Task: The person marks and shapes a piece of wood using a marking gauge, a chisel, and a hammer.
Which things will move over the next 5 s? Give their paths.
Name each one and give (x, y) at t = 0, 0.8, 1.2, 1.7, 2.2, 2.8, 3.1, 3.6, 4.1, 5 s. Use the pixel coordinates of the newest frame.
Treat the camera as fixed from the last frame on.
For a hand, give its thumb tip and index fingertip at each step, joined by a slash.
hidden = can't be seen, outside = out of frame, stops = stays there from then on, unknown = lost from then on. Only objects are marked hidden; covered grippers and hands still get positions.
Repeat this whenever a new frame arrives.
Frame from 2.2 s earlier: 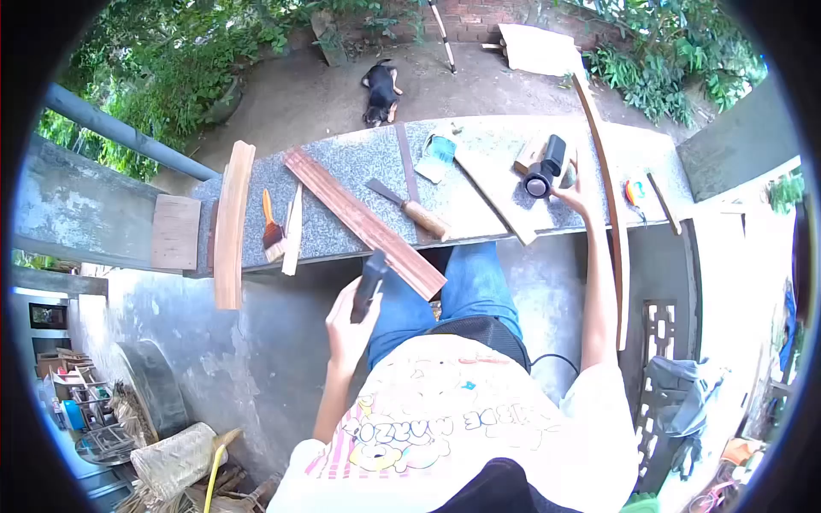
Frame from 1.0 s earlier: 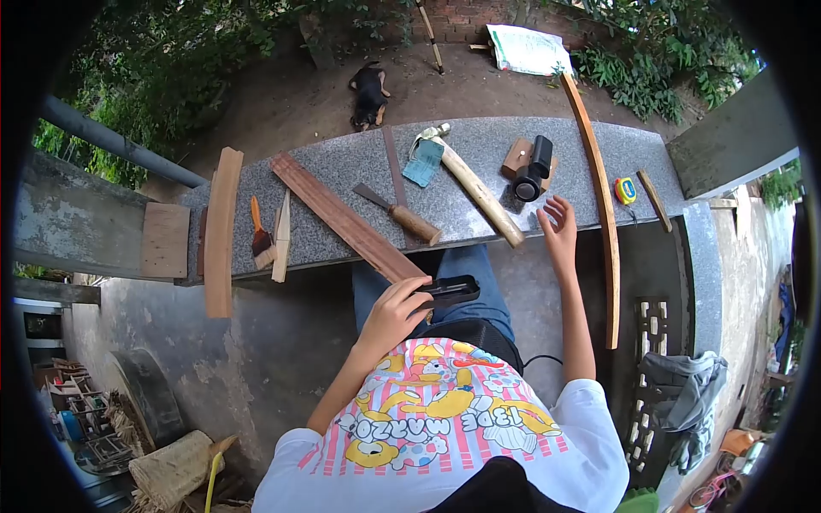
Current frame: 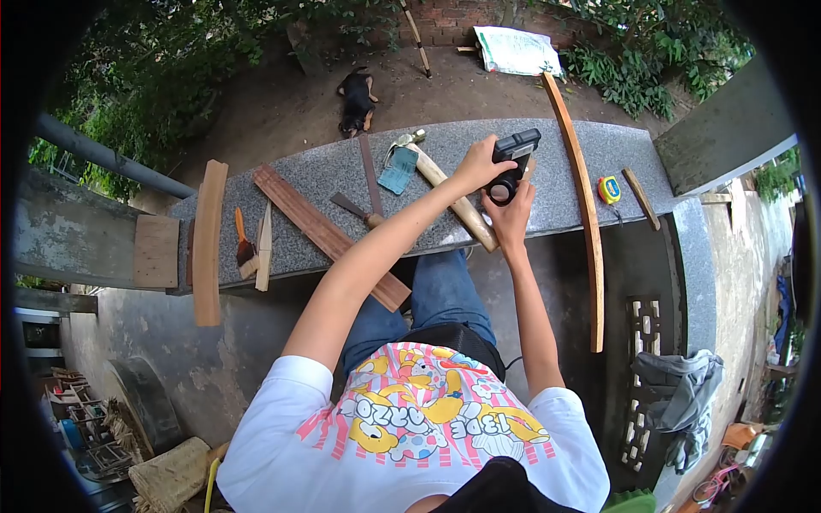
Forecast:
black plastic case: (516, 145) (502, 139) (414, 175) (440, 302) (519, 255) (512, 212) (505, 209) (502, 215) (484, 219) (484, 219)
left hand: (517, 167)/(497, 151) (505, 162)/(486, 152) (426, 198)/(416, 189) (423, 325)/(424, 313) (438, 305)/(436, 278) (431, 318)/(435, 301) (408, 317)/(410, 300) (376, 303)/(378, 290) (366, 298)/(367, 285) (366, 291)/(351, 278)
right hand: (485, 193)/(515, 180) (487, 198)/(521, 184) (485, 200)/(523, 183) (485, 264)/(492, 235) (515, 277)/(525, 247) (508, 224)/(521, 207) (507, 218)/(521, 197) (504, 229)/(524, 197) (486, 203)/(488, 169) (420, 238)/(414, 212)

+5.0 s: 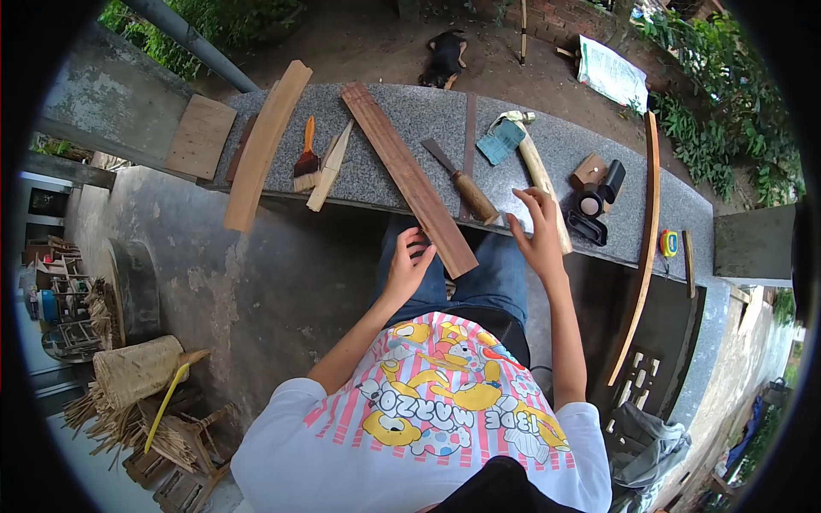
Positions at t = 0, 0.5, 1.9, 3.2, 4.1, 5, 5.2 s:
wooden-handled chisel: (460, 181) (456, 179) (433, 233) (438, 243) (424, 230) (417, 224) (427, 234)
left hand: (431, 249)/(419, 229) (449, 247)/(451, 243) (400, 215)/(451, 224) (399, 215)/(450, 221) stops
right hand: (513, 217)/(519, 190) (463, 199)/(465, 170) (451, 264)/(444, 237) (451, 271)/(446, 244) (436, 252)/(430, 229) (430, 244)/(425, 220) (438, 254)/(434, 231)

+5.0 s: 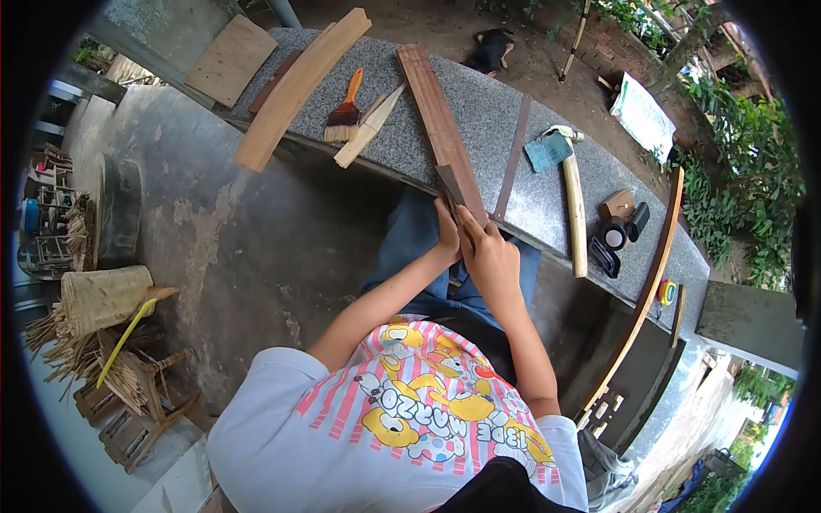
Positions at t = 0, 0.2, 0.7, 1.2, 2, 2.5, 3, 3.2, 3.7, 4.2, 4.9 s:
reddish-brown wooden plank: (445, 146) (446, 148) (446, 149) (448, 149) (448, 149) (428, 156) (409, 161) (423, 162) (441, 160) (441, 162) (463, 179)
wooden-handled chisel: (460, 210) (469, 223) (468, 223) (471, 226) (474, 227) (531, 249) (547, 250) (532, 243) stops
left hand: (434, 193)/(478, 204) (433, 194)/(481, 209) (434, 192)/(480, 208) (434, 192)/(483, 212) (432, 191)/(481, 208) (404, 193)/(451, 219) (373, 188)/(412, 224) (392, 193)/(409, 226) (425, 190)/(416, 221) (411, 192)/(447, 223) (432, 211)/(440, 244)
right hand: (464, 233)/(466, 208) (470, 246)/(472, 221) (467, 245)/(471, 221) (471, 251)/(476, 225) (475, 252)/(478, 224) (527, 277)/(531, 253) (542, 275)/(547, 252) (531, 270)/(535, 246) stops

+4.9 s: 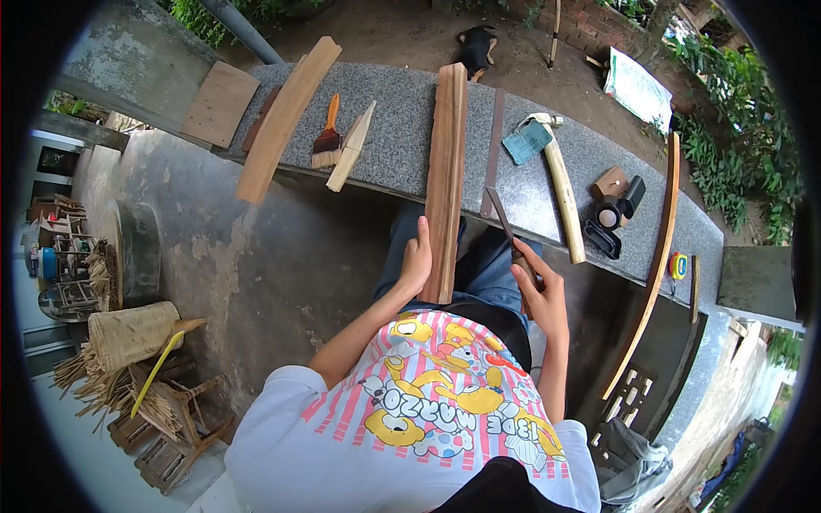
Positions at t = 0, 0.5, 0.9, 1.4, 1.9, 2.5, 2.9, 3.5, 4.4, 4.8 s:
reddish-brown wooden plank: (445, 183) (459, 191) (460, 193) (460, 192) (463, 190) (457, 184) (458, 183) (456, 182) stops
wooden-handled chisel: (513, 240) (512, 242) (504, 253) (498, 266) (503, 258) (501, 250) (498, 250) (494, 240) (496, 243) (492, 236)
left hand: (418, 219)/(435, 249) (441, 233)/(443, 255) (441, 226)/(448, 247) (466, 224)/(473, 235) (488, 232)/(477, 227) (487, 219)/(478, 219) (463, 207)/(473, 216) (459, 206)/(472, 216) (459, 200)/(470, 209) (457, 198)/(470, 209)
right hand: (514, 268)/(516, 244) (512, 269)/(514, 246) (506, 281)/(508, 257) (502, 295)/(502, 272) (509, 286)/(507, 262) (504, 277)/(503, 253) (503, 278)/(502, 254) (500, 268)/(499, 246) (499, 270)/(499, 249) (498, 263)/(498, 242)

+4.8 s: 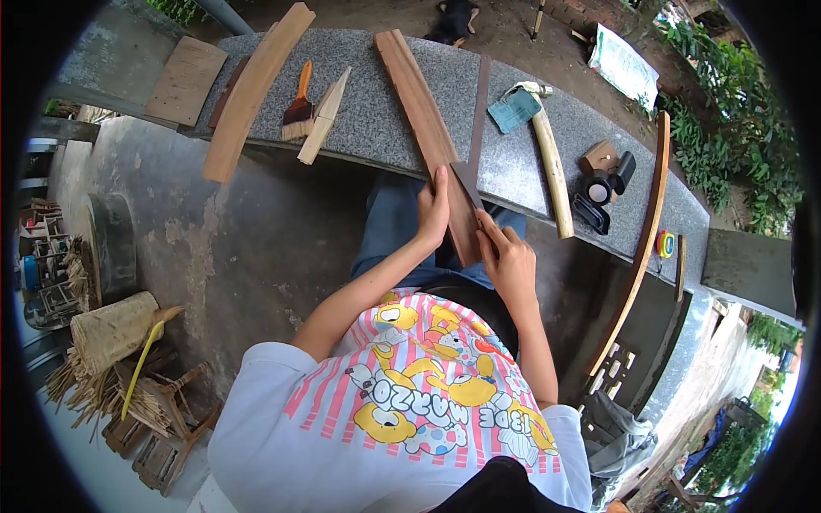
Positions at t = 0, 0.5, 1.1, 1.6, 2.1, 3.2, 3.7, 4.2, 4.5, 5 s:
reddish-brown wooden plank: (434, 146) (435, 145) (436, 146) (435, 145) (434, 145) (421, 148) (415, 149) (419, 146) (416, 146) (405, 82)
wooden-handled chisel: (478, 209) (481, 214) (482, 216) (481, 213) (484, 218) (522, 237) (513, 237) (516, 238) (523, 237) (563, 262)
left hand: (439, 169)/(453, 180) (438, 167)/(451, 177) (439, 168)/(450, 177) (440, 167)/(450, 179) (439, 167)/(448, 177) (410, 168)/(443, 189) (408, 169)/(441, 206) (420, 158)/(401, 157) (420, 80)/(363, 63) (395, 17)/outside
right hand: (485, 238)/(485, 215) (483, 240)/(482, 216) (484, 239)/(483, 216) (486, 240)/(486, 218) (488, 243)/(488, 221) (522, 259)/(526, 238) (516, 263)/(518, 241) (516, 262)/(517, 241) (524, 264)/(526, 242) (560, 281)/(563, 259)

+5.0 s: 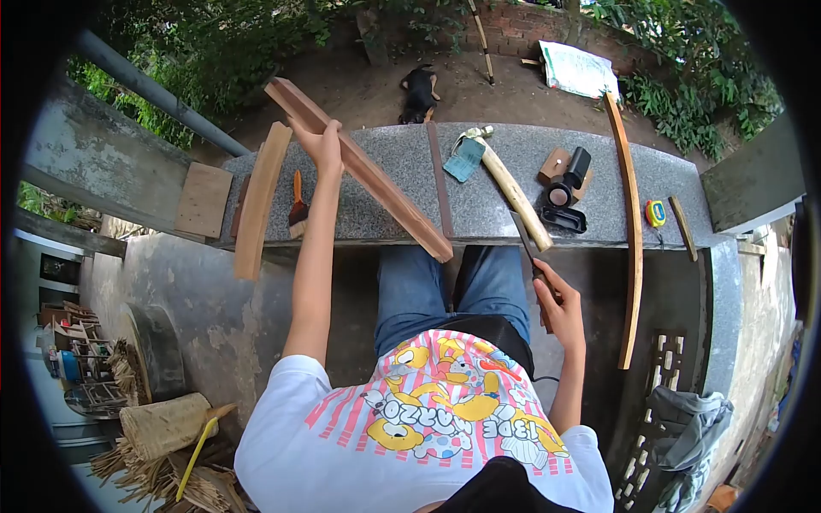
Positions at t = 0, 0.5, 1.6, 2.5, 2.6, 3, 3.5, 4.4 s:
reddish-brown wooden plank: (363, 169) (294, 170) (336, 303) (323, 290) (315, 279) (283, 160) (326, 128) (323, 129)
wooden-handled chisel: (534, 267) (496, 270) (454, 280) (412, 246) (406, 231) (393, 167) (394, 158) (393, 167)
left hand: (338, 123)/(292, 110) (305, 145)/(223, 159) (350, 433)/(275, 370) (335, 429)/(264, 359) (311, 412)/(248, 329) (251, 169)/(222, 87) (414, 188)/(365, 134) (408, 177)/(337, 147)
right hand: (536, 284)/(534, 265) (518, 285)/(493, 282) (442, 299)/(445, 275) (392, 263)/(402, 237) (388, 255)/(401, 220) (372, 158)/(378, 135) (387, 131)/(381, 119) (494, 187)/(510, 173)

